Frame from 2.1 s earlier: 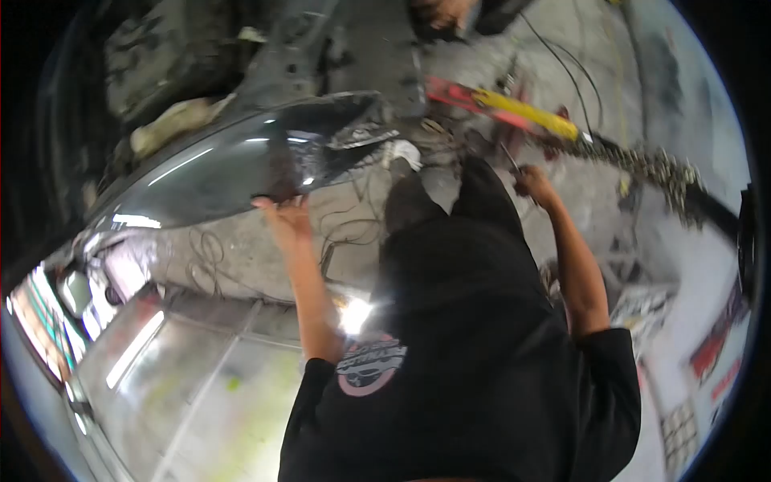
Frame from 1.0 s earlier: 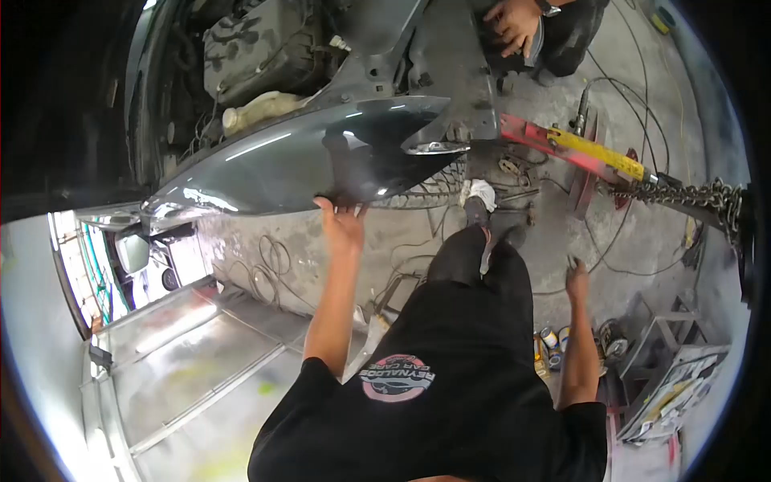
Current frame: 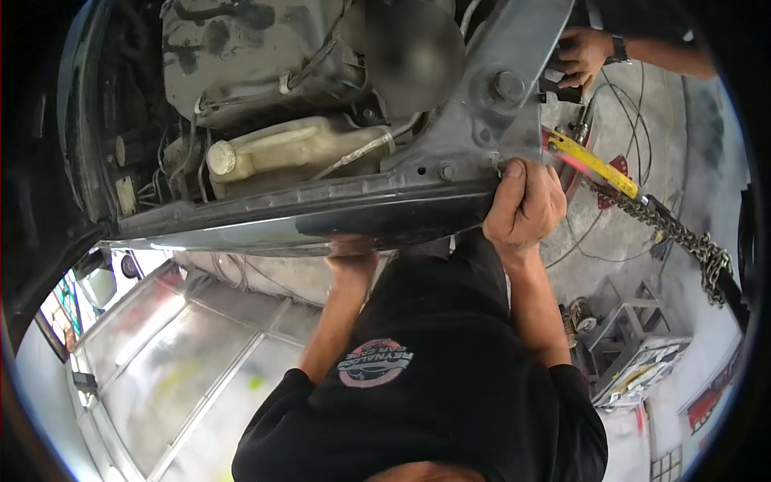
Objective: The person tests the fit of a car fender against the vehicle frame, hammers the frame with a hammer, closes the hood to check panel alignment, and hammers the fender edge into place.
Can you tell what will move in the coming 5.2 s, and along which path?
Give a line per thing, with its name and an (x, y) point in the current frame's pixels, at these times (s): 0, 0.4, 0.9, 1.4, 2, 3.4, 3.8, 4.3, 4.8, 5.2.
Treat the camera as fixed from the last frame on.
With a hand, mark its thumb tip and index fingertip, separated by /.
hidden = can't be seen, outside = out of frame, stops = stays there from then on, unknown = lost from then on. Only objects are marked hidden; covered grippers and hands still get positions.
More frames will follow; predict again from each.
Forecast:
dark gray car fender: (325, 225) (320, 231) (338, 221) (328, 226) (308, 229) (336, 224) (343, 223) (348, 224) (350, 220) (358, 222)
left hand: (371, 231)/(364, 213) (380, 236)/(365, 213) (369, 229)/(367, 216) (372, 236)/(364, 222) (302, 260)/(321, 234) (309, 261)/(333, 224) (303, 261)/(342, 224) (304, 259)/(344, 221) (316, 259)/(346, 220) (315, 256)/(343, 221)
right hand: (512, 158)/(509, 167) (506, 153)/(507, 163) (542, 187)/(555, 165) (508, 203)/(509, 180) (509, 208)/(514, 181) (526, 204)/(510, 171) (550, 182)/(546, 160) (502, 209)/(504, 180) (506, 213)/(509, 179) (512, 206)/(520, 171)

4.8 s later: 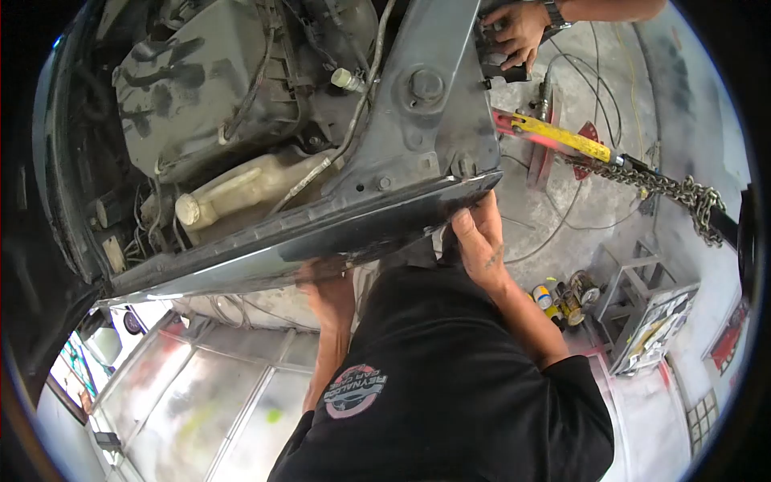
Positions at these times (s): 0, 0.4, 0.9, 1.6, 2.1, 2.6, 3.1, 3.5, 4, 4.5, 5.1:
dark gray car fender: (313, 245) (320, 246) (314, 245) (306, 249) (302, 248) (338, 251) (312, 246) (294, 225) (280, 27) (263, 93) (279, 235)
metal-handled hammer: hidden hidden hidden hidden hidden (479, 189) (479, 189) (479, 189) (479, 189) (491, 188) (598, 235)
thin metal chisel: hidden hidden hidden hidden hidden hidden (491, 266) (502, 234) hidden hidden hidden
left hand: (293, 287)/(316, 245) (291, 284)/(313, 246) (299, 286)/(315, 244) (300, 286)/(320, 240) (303, 286)/(319, 238) (310, 306)/(334, 257) (329, 308)/(332, 252) (322, 298)/(307, 256) (287, 289)/(290, 274) (286, 287)/(288, 267) (315, 282)/(322, 242)
right hand: (456, 208)/(457, 174) (459, 199)/(466, 163) (460, 200)/(462, 168) (437, 214)/(454, 170) (440, 213)/(452, 176) (445, 259)/(466, 229) (490, 269)/(492, 262) (502, 235)/(502, 232) (463, 181)/(460, 175) (475, 195)/(475, 184) (589, 249)/(595, 243)

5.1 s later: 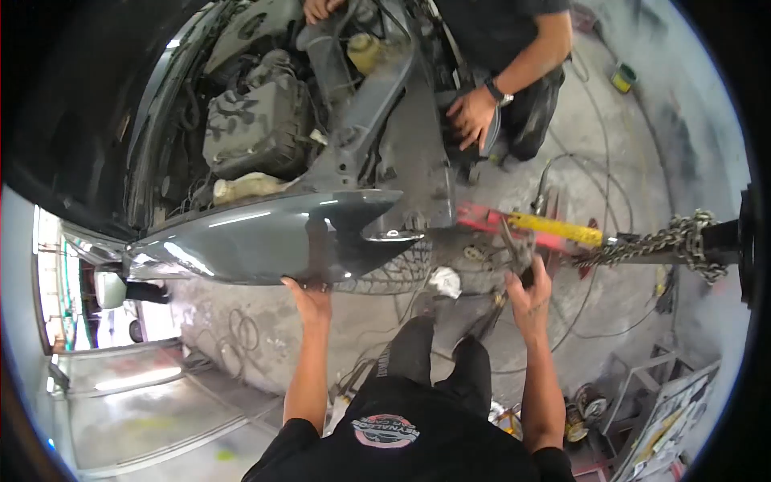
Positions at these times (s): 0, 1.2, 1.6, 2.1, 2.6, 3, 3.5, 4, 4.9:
dark gray car fender: (271, 239) (228, 237) (228, 238) (236, 233) (222, 224) (231, 229) (243, 245) (229, 264) (317, 274)
metal-handled hammer: (516, 253) (379, 117) (414, 134) (410, 126) (377, 61) (377, 61) (377, 61) (377, 61) (542, 81)
thin metal chisel: hidden hidden hidden hidden hidden hidden hidden (525, 301) (610, 341)
left hand: (281, 279)/(301, 263) (281, 275)/(313, 261) (270, 278)/(306, 258) (268, 276)/(303, 256) (272, 276)/(300, 255) (276, 275)/(295, 254) (281, 278)/(301, 261) (281, 280)/(303, 263) (548, 68)/(535, 81)
right hand: (508, 270)/(519, 267) (402, 104)/(424, 88) (453, 94)/(472, 90) (472, 78)/(479, 72) (362, 198)/(367, 181) (353, 186)/(357, 178) (355, 199)/(360, 182) (519, 300)/(523, 289) (610, 351)/(611, 339)

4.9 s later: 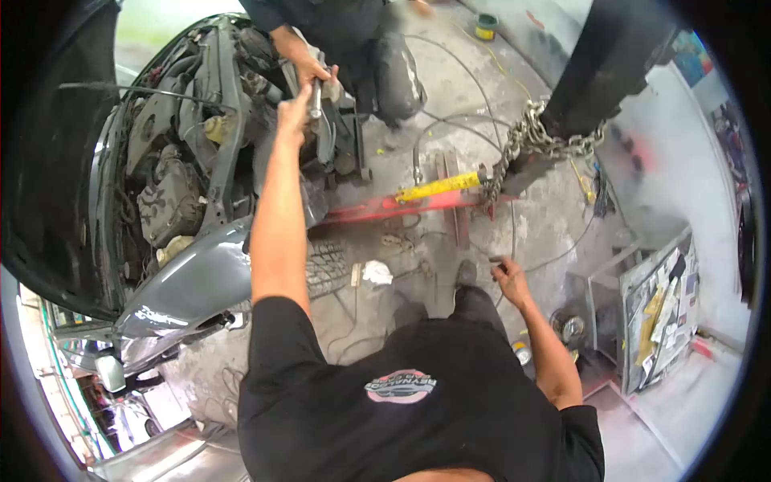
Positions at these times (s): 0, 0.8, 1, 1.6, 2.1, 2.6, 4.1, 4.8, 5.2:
metal-handled hammer: (316, 94) (351, 127) (404, 175) (652, 242) (660, 176) (684, 151) (581, 23) (499, 16) (393, 23)
thin metal chisel: (492, 258) (533, 315) (564, 300) hidden hidden hidden hidden (518, 60) (481, 92)
left hand: (309, 86)/(308, 99) (371, 124)/(366, 129) (431, 199)/(428, 190) (643, 263)/(638, 255) (654, 176)/(651, 166) (655, 142)/(650, 142) (586, 40)/(581, 31) (517, 53)/(512, 61) (475, 83)/(472, 90)
right hand: (494, 266)/(493, 256) (532, 320)/(531, 313) (564, 304)/(563, 296) (642, 253)/(642, 235) (657, 193)/(656, 190) (676, 166)/(674, 167) (585, 44)/(582, 47) (504, 26)/(491, 34) (422, 12)/(406, 22)

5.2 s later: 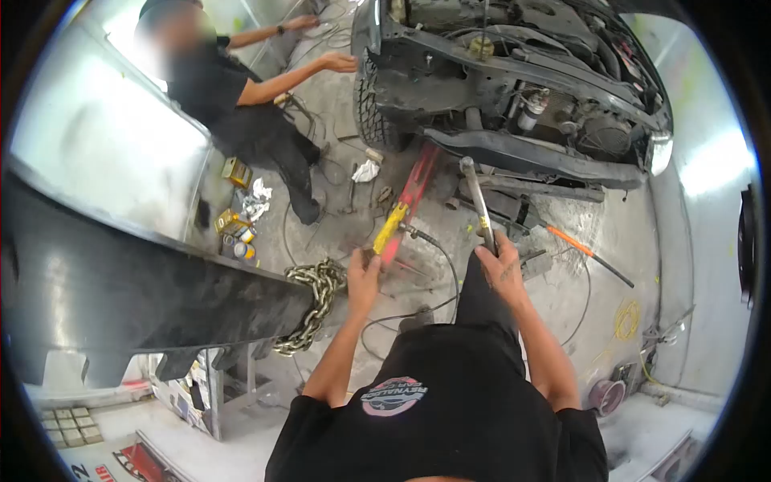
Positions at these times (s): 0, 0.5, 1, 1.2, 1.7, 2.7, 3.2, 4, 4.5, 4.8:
metal-handled hammer: (479, 207) (443, 29) (427, 20) (429, 19) (425, 21) (441, 15) (436, 35) (439, 8) (465, 7) (438, 7)
thin metal chisel: (366, 255) (341, 228) (339, 210) (333, 192) (340, 91) (358, 10) (399, 1) (399, 8) stops
left hand: (378, 257)/(375, 251) (348, 219)/(345, 220) (342, 200)/(336, 201) (338, 183)/(333, 186) (345, 87)/(345, 90) (366, 10)/(363, 10) (401, 4)/outside (397, 10)/(400, 7) stops
right hand: (480, 247)/(482, 230) (448, 49)/(451, 43) (435, 36)/(438, 34) (436, 37)/(438, 34) (435, 36)/(440, 29) (435, 27)/(439, 28) (423, 41)/(432, 45) (425, 13)/(440, 12) (429, 11)/(447, 8) (419, 15)/(438, 12)

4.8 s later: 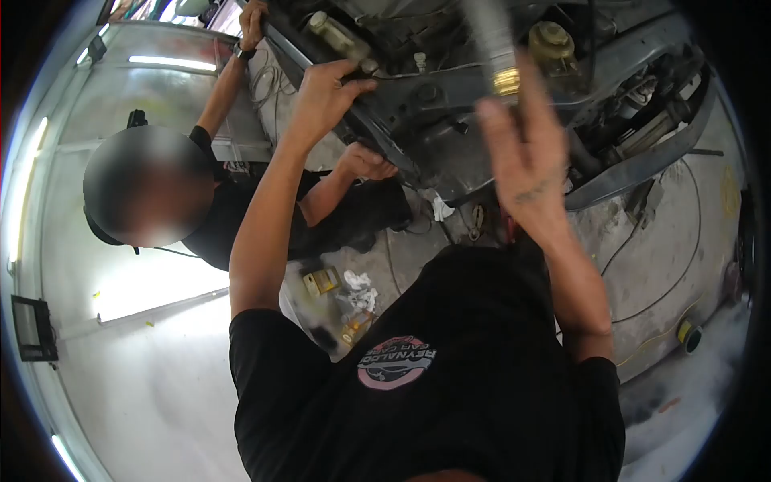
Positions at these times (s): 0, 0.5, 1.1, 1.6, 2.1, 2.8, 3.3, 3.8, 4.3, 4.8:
metal-handled hammer: (498, 51) (668, 83) (460, 113) (490, 104) (610, 126) (615, 123) (570, 109) (531, 111) (489, 130) (550, 121)
thin metal chisel: (365, 69) (377, 79) (390, 84) (405, 93) (410, 101) (399, 91) (400, 87) (398, 92) (405, 98) (409, 103)
left hand: (373, 80)/(360, 72) (382, 94)/(374, 81) (394, 101)/(386, 88) (407, 102)/(398, 90) (412, 116)/(404, 102) (401, 107)/(389, 94) (404, 104)/(388, 91) (402, 109)/(384, 96) (405, 117)/(397, 103) (409, 120)/(403, 104)
right hand: (479, 113)/(500, 63) (589, 106)/(610, 60) (499, 146)/(518, 107) (503, 160)/(515, 117) (537, 157)/(551, 125) (540, 155)/(560, 116) (550, 152)/(570, 110) (513, 158)/(534, 118) (505, 174)/(520, 131) (506, 171)/(517, 133)

